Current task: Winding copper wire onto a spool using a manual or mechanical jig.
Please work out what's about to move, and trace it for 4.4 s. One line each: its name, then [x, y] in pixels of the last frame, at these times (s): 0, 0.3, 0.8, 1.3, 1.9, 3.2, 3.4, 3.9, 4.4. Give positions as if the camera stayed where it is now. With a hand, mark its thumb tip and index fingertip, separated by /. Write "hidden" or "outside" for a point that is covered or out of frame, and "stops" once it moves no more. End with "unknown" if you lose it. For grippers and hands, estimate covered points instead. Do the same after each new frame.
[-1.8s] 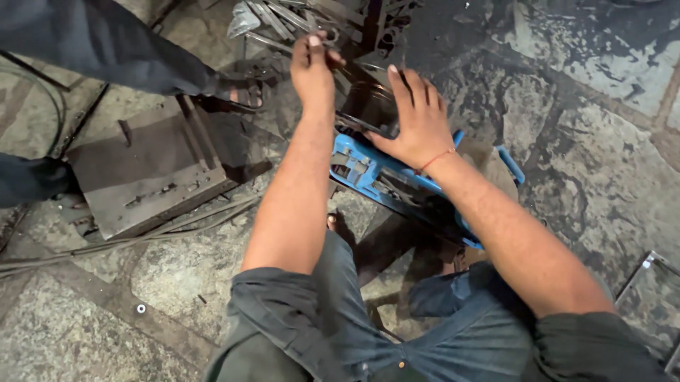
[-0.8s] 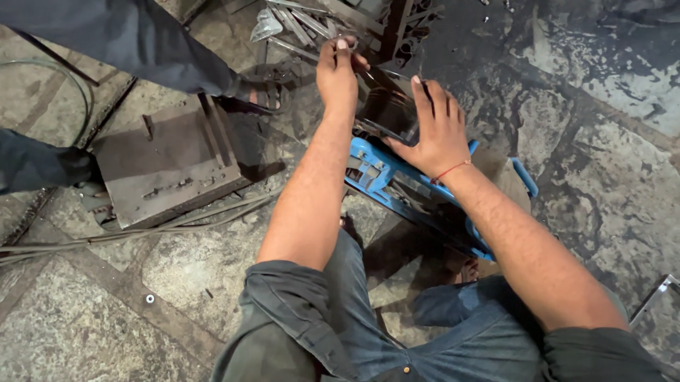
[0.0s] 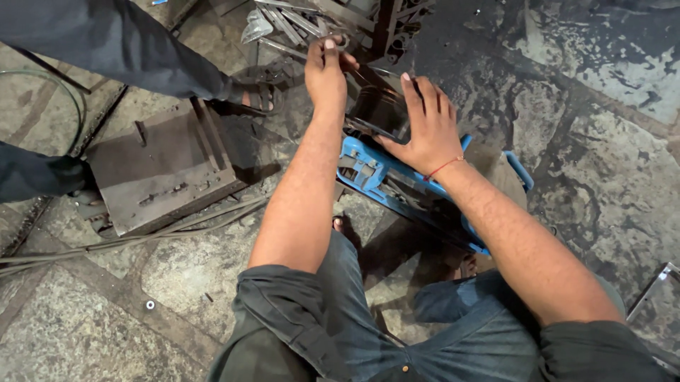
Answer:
black winding spool with copper wire: [378, 104] [381, 107] [381, 108] [389, 106] [379, 97] [375, 99] [385, 107] [382, 86] [380, 95]
left hand: [329, 39]/[340, 39] [332, 39]/[340, 39] [323, 37]/[338, 51] [324, 33]/[338, 56] [330, 36]/[346, 58] [318, 34]/[334, 52] [336, 40]/[353, 61] [336, 55]/[349, 66] [332, 48]/[344, 62]
right hand: [382, 141]/[407, 77] [387, 143]/[421, 78] [391, 146]/[423, 79] [405, 151]/[441, 83] [361, 130]/[388, 43] [364, 125]/[377, 51] [380, 135]/[399, 62] [376, 117]/[393, 75] [374, 129]/[398, 63]

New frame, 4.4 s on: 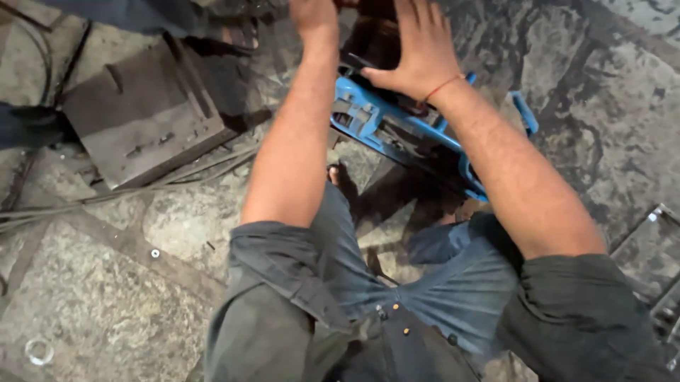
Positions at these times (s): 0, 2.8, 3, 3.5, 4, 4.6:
black winding spool with copper wire: [377, 38] [393, 56] [388, 59] [392, 52] stops
right hand: [370, 81]/outside [424, 115]/[466, 37] [424, 121]/[464, 44] [424, 120]/[467, 37] [377, 88]/outside [416, 112]/[462, 44]

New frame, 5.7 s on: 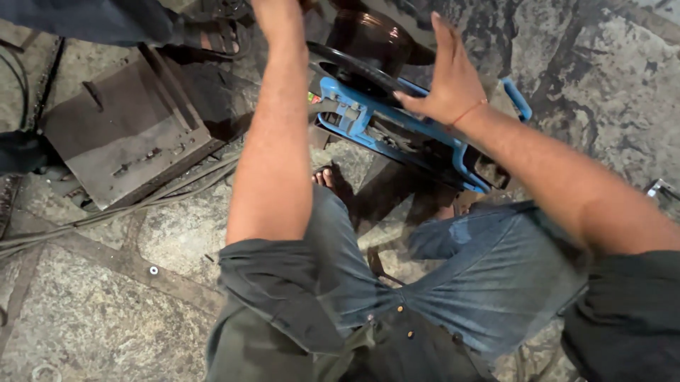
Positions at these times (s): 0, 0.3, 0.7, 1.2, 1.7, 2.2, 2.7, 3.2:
black winding spool with copper wire: [369, 45] [361, 46] [352, 41] [364, 39] [357, 35] [363, 45] [353, 39] [371, 44]
right hand: [398, 96]/[436, 17] [389, 99]/[429, 14] [346, 71]/outside [409, 104]/[448, 34] [340, 72]/outside [405, 103]/[445, 31] [335, 69]/outside [400, 102]/[438, 24]

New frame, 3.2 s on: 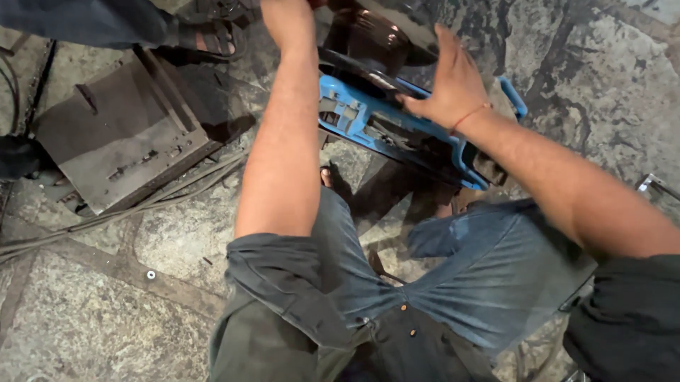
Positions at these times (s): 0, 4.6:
right hand: [402, 101]/[442, 24] [392, 56]/[419, 11]

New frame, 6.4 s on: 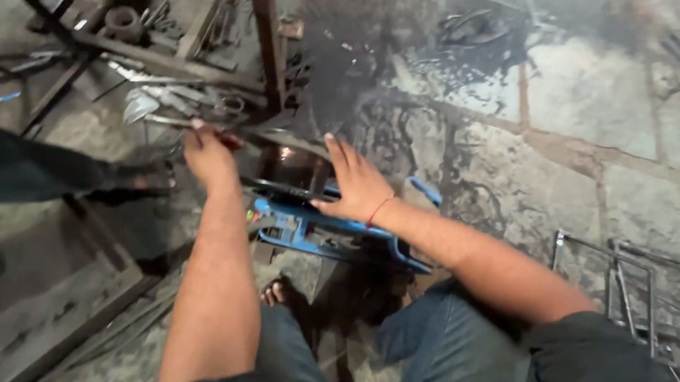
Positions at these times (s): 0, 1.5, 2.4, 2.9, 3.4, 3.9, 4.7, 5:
black winding spool with copper wire: [290, 170] [288, 163] [313, 173] [318, 171] [314, 170] [313, 170] [271, 191] [298, 171]
left hand: [196, 122]/[215, 133] [198, 111]/[218, 124] [231, 128]/[249, 137] [235, 129]/[252, 137] [231, 126]/[249, 135] [228, 118]/[247, 128] [216, 113]/[226, 123] [216, 117]/[235, 126]
right hand: [317, 204]/[332, 134] [317, 197]/[330, 130] [341, 173]/[348, 145] [354, 156]/[349, 146] [335, 190]/[347, 143] [333, 199]/[344, 134] [253, 293]/[214, 172] [313, 211]/[314, 138]

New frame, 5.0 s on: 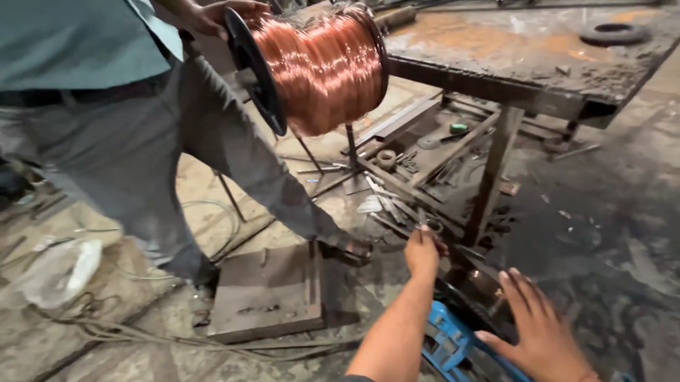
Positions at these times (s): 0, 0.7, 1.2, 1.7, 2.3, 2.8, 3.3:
black winding spool with copper wire: [478, 291] [471, 284] [470, 284] [472, 275] [479, 272] [475, 276] [471, 277]
left hand: [422, 226]/[432, 236] [423, 224]/[431, 233] [418, 221]/[426, 232] [416, 221]/[421, 229] [410, 208]/[420, 224] [407, 214]/[417, 228] [416, 219]/[425, 229]
right hand: [480, 332]/[504, 270] [504, 315]/[507, 260] [481, 326]/[508, 264] [487, 322]/[515, 267] [486, 316]/[514, 261] [483, 318]/[512, 261] [491, 322]/[513, 267]

